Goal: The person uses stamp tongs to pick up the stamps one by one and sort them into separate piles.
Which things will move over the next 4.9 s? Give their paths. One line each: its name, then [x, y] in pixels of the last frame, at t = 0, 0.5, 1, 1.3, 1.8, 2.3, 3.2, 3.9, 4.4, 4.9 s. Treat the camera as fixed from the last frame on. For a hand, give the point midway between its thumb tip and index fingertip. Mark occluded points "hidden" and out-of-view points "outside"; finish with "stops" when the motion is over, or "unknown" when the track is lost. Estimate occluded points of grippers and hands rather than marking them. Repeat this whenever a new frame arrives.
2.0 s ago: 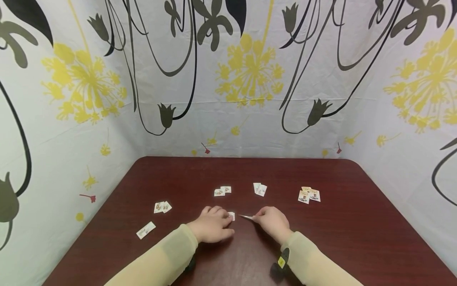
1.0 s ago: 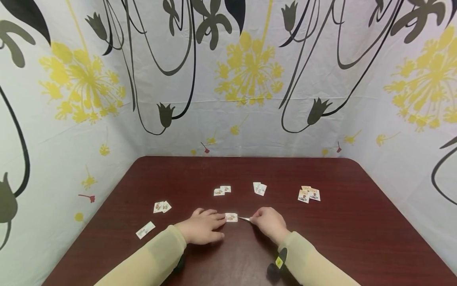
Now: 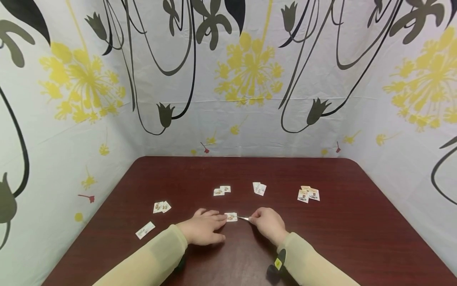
metal stamp tongs: [245, 218] [245, 218] [245, 211] [247, 204] [242, 195] [243, 195] [249, 201] [252, 206] [247, 211] [241, 213]
small white picture stamp: [231, 217] [231, 216] [232, 209] [233, 203] [229, 192] stops
small white picture stamp: [166, 207] [166, 207] [166, 207] [166, 207] [166, 207] [166, 207] [165, 206] [184, 207] [208, 210] [222, 214]
left hand: [231, 229] [227, 227] [209, 222] [195, 217] [178, 216] [173, 217] [169, 216] [192, 219] [213, 223] [226, 226]
right hand: [254, 220] [255, 220] [255, 213] [256, 207] [251, 197] [251, 197] [259, 204] [262, 208] [258, 213] [250, 215]

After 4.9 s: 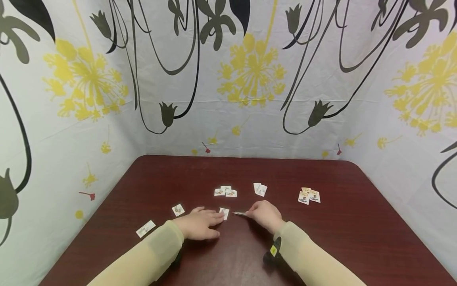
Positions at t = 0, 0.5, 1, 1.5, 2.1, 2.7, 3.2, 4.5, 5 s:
small white picture stamp: [224, 214] [224, 214] [228, 213] [229, 215] [229, 215] [232, 215] [234, 217] [230, 216] [230, 211]

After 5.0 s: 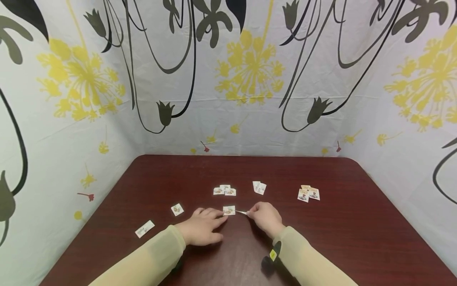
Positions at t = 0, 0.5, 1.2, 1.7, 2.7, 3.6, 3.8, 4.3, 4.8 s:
metal stamp tongs: [243, 212] [237, 198] [237, 197] [239, 201] [235, 212] [236, 216] [238, 215] stops
small white picture stamp: [229, 211] [224, 195] stops
small white picture stamp: [177, 210] [177, 210] [178, 209] [178, 209] [217, 212] [225, 214] stops
left hand: [229, 226] [210, 221] [188, 215] [183, 219] [221, 223] [225, 220] [228, 224] [231, 226] [231, 227]
right hand: [252, 215] [245, 202] [246, 200] [249, 204] [245, 215] [246, 217] [248, 216] stops

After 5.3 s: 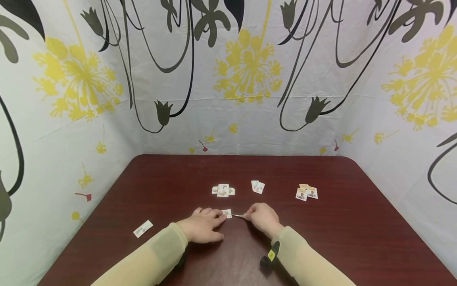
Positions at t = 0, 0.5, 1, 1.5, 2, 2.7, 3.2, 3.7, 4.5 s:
metal stamp tongs: [240, 215] [239, 215] [234, 206] [231, 200] [230, 199] [235, 204] [236, 209] [235, 215] [238, 216]
small white picture stamp: [226, 214] [225, 212] [220, 203] [218, 197] stops
long white stamp: [143, 229] [143, 229] [143, 229] [143, 229] [145, 227] [148, 224] [182, 218] [214, 218] [222, 216]
right hand: [249, 218] [249, 217] [244, 208] [240, 202] [237, 201] [244, 207] [246, 212] [246, 217] [248, 218]

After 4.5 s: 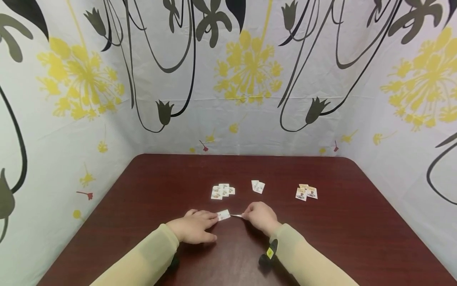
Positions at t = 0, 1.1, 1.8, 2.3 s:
metal stamp tongs: [238, 215] [240, 213] [244, 215] [257, 206]
long white stamp: [222, 215] [227, 217] [232, 215] [244, 205]
left hand: [222, 229] [229, 232] [232, 231] [223, 222]
right hand: [248, 217] [249, 214] [254, 217] [267, 209]

